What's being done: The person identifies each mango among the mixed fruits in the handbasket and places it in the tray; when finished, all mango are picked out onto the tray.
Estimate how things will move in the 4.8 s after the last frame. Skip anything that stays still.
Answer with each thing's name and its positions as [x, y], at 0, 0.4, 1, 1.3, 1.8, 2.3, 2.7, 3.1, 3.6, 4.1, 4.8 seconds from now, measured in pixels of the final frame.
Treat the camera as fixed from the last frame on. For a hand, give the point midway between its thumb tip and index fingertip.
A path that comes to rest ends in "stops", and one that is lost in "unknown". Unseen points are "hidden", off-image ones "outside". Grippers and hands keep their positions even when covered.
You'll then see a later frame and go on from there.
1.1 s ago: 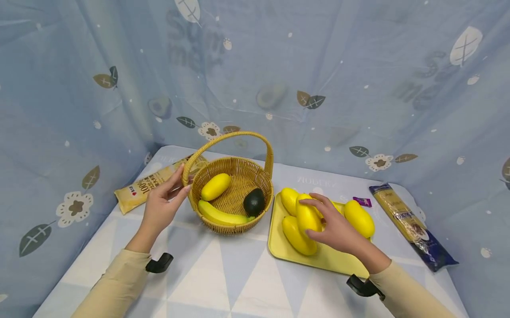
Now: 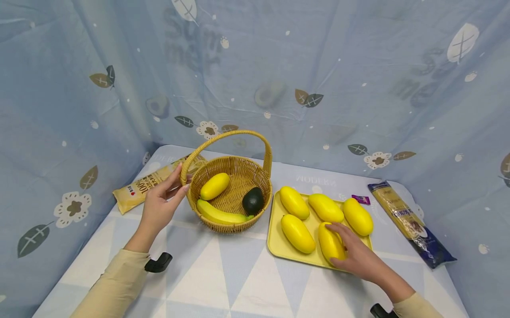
right hand: [324, 243] [324, 243] [326, 238] [325, 229] [297, 206] [262, 187] [238, 179] [224, 174] [213, 180] [210, 185] [209, 186]

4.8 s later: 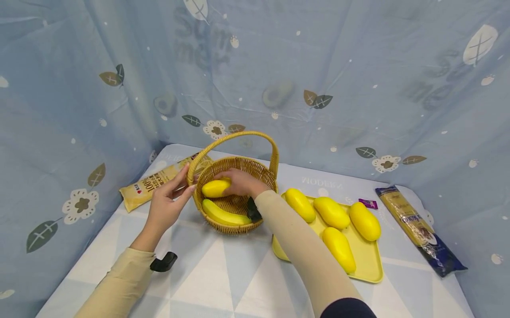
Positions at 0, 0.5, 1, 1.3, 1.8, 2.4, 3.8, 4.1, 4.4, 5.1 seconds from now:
yellow mango: [217, 188] [218, 187] [218, 183] [223, 181] [241, 188] [281, 202] [370, 251] stops
right hand: [215, 186] [215, 186] [215, 181] [220, 180] [238, 185] [277, 201] [368, 250] [366, 256] stops

